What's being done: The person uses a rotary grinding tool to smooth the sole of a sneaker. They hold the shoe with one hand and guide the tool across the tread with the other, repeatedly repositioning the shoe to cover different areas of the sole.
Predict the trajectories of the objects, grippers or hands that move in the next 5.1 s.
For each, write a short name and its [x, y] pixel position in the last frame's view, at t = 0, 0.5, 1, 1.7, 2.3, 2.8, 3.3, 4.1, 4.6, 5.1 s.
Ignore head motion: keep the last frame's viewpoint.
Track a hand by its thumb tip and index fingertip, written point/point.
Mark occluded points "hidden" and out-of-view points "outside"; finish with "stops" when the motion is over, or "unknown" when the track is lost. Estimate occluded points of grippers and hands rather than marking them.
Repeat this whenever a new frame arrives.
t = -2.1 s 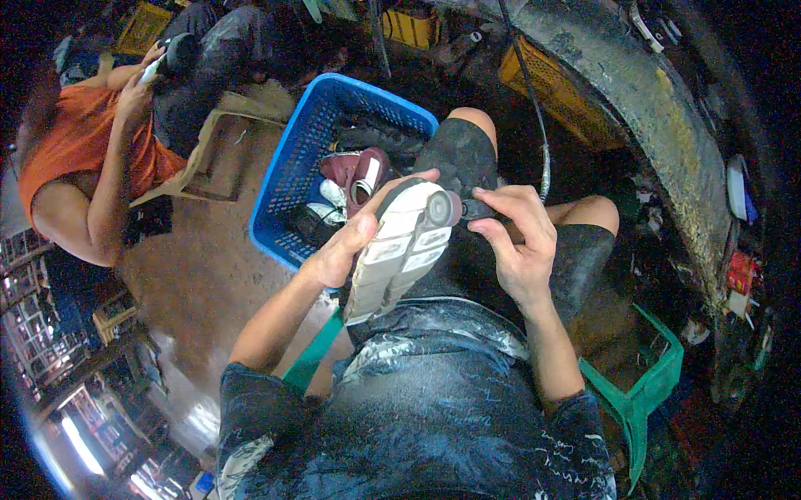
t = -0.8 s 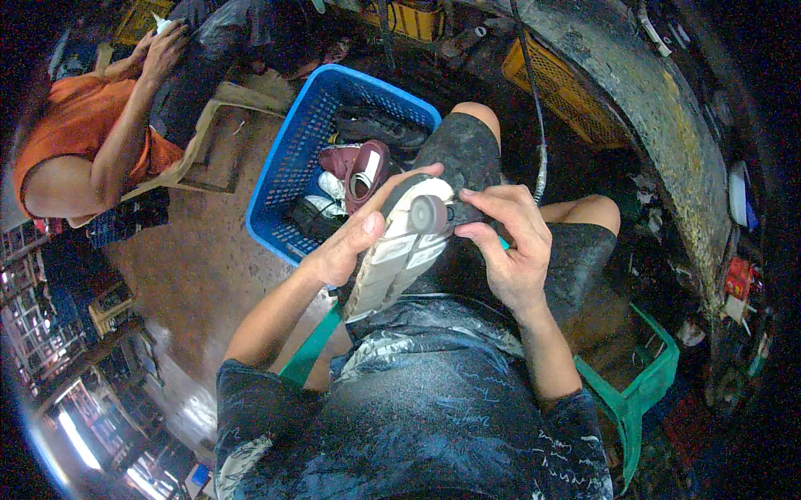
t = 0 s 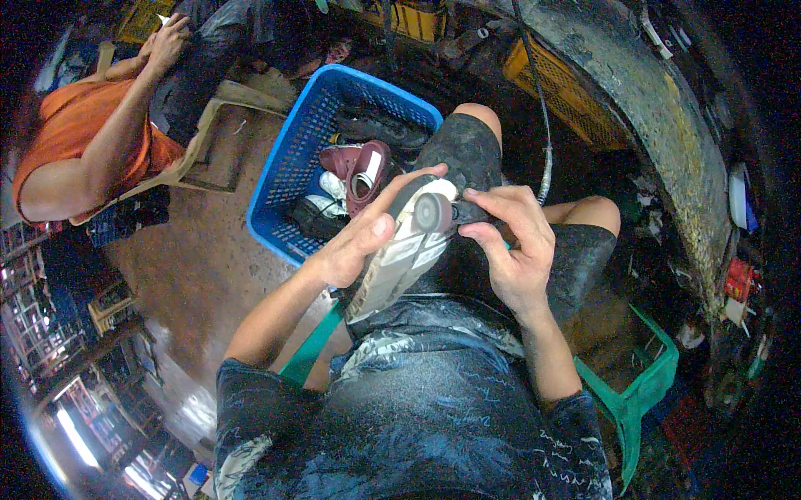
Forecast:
black sneaker with white sole: [398, 247] [392, 231] [399, 233] [398, 236] [396, 237] [396, 237] [396, 238] [396, 237] [350, 196] [366, 245]
rotary grinding tool: [458, 212] [476, 205] [476, 203] [464, 207] [461, 207] [461, 208] [461, 213] [446, 223] [515, 189] [463, 182]
left hand: [389, 219]/[437, 174] [390, 236]/[420, 156] [400, 243]/[428, 164] [388, 232]/[427, 164] [386, 233]/[428, 166] [387, 231]/[429, 166] [389, 230]/[428, 164] [384, 227]/[421, 158] [362, 305]/[314, 108] [325, 300]/[319, 200]
right hand: [461, 229]/[471, 199] [474, 223]/[486, 194] [476, 223]/[488, 192] [467, 225]/[478, 194] [462, 226]/[474, 194] [461, 229]/[472, 196] [458, 234]/[470, 199] [447, 237]/[457, 203] [514, 204]/[524, 179] [468, 205]/[472, 177]

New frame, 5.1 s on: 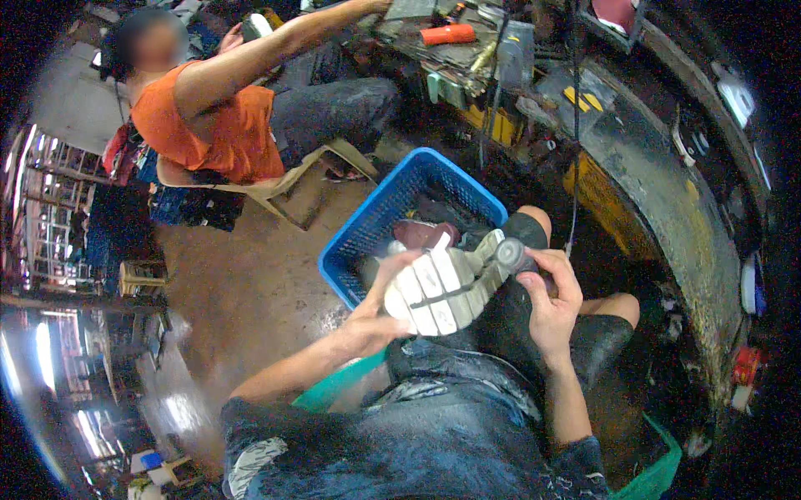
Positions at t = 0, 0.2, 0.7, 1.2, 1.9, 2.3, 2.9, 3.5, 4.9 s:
black sneaker with white sole: [443, 287] [441, 298] [440, 268] [389, 158] [380, 161] stops
rotary grinding tool: [519, 259] [515, 262] [545, 266] [501, 271] [491, 251] [482, 261] [484, 259] [480, 265] [483, 259]
left hand: [404, 317]/[415, 248] [399, 279]/[425, 275] [404, 276]/[469, 277] [332, 177]/[424, 134] [318, 199]/[417, 129] [324, 197]/[418, 135] [322, 197]/[416, 130] [320, 201]/[414, 131] [328, 198]/[417, 135]
right hand: [519, 276]/[526, 256] [515, 279]/[522, 259] [539, 285]/[548, 265] [499, 285]/[511, 261] [492, 270]/[504, 245] [484, 278]/[497, 253] [486, 275]/[498, 251] [484, 283]/[494, 257] [484, 276]/[494, 252]

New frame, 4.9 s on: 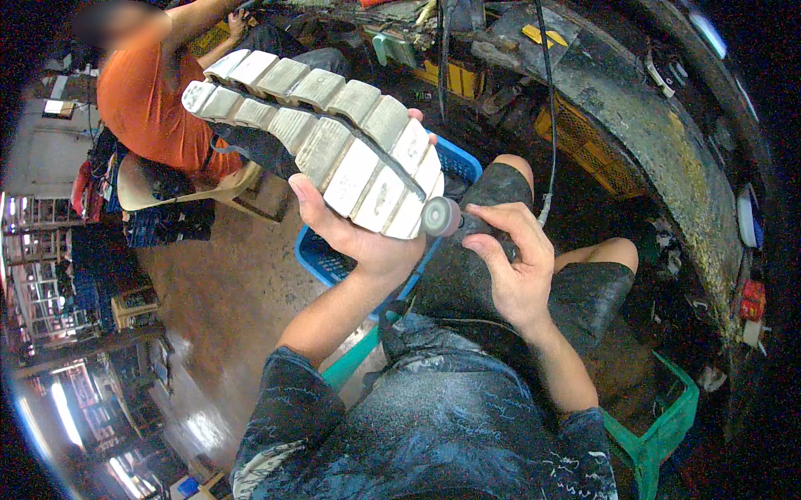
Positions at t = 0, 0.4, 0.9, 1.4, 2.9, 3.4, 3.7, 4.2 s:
black sneaker with white sole: [320, 137] [322, 137] [321, 137] [323, 136] [401, 163] [417, 191] stops
rotary grinding tool: [462, 221] [468, 216] [455, 229] [471, 200] [474, 231] [468, 237] stops
left hand: [273, 188]/[361, 97] [275, 183]/[355, 98] [272, 186]/[359, 96] [276, 186]/[357, 99] [372, 125]/[428, 139] [401, 156]/[440, 164] [404, 157]/[444, 165] [408, 155]/[445, 164]
right hand: [467, 240]/[473, 212] [470, 237]/[478, 210] [464, 248]/[469, 220] [474, 222]/[481, 197] [477, 245]/[483, 216] [471, 253]/[477, 223] stops

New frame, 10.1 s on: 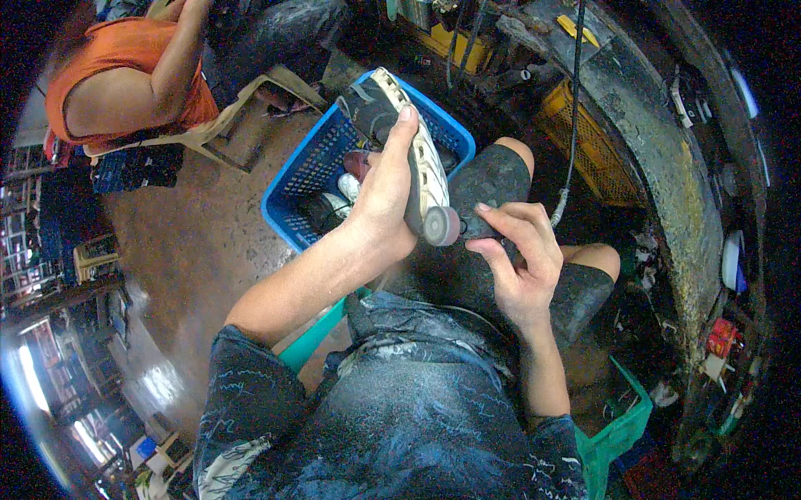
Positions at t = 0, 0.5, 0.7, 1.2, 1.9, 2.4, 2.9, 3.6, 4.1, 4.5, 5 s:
black sneaker with white sole: [412, 147] [410, 147] [414, 149] [418, 151] [411, 145] [423, 157] [437, 179] [468, 221] [504, 238] [431, 167] [426, 207]
rotary grinding tool: [464, 226] [466, 231] [473, 220] [465, 226] [462, 234] [491, 225] [536, 232] [562, 233] [591, 229] [557, 223] [496, 218]
left hand: [403, 112]/[439, 129] [406, 106]/[441, 125] [406, 114]/[442, 130] [410, 117]/[448, 134] [405, 110]/[439, 129] [415, 113]/[453, 133] [442, 162]/[457, 172] [403, 269]/[450, 281] [443, 307]/[524, 247] [379, 85]/[462, 115] [418, 170]/[438, 183]
right hand: [470, 245]/[483, 212] [470, 248]/[484, 214] [477, 237]/[487, 207] [470, 242]/[482, 211] [470, 251]/[484, 218] [490, 244]/[503, 215] [530, 251]/[541, 224] [556, 251]/[567, 228] [585, 244]/[592, 231] [551, 243]/[564, 220] [495, 237]/[510, 210]

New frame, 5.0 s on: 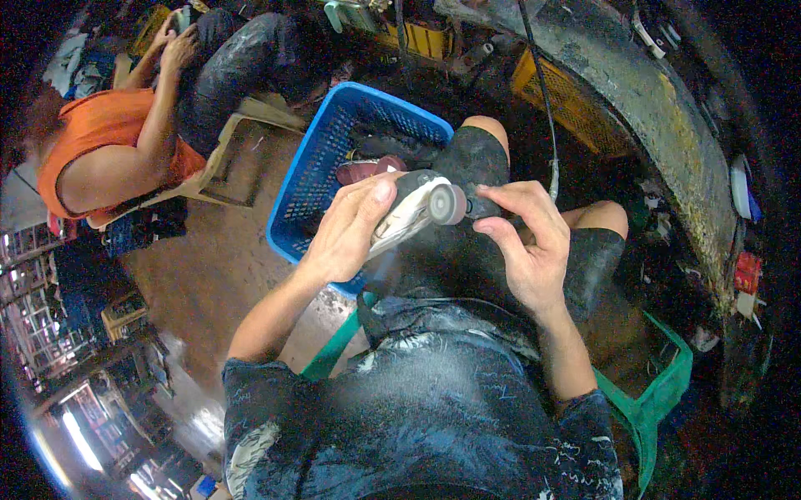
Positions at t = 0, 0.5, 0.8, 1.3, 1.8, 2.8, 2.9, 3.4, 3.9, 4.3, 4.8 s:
left hand: [382, 178]/[413, 182] [404, 196]/[416, 173] [408, 198]/[417, 172] [412, 199]/[418, 173] [414, 198]/[421, 171] [406, 181]/[424, 170] [403, 178]/[424, 172] stops

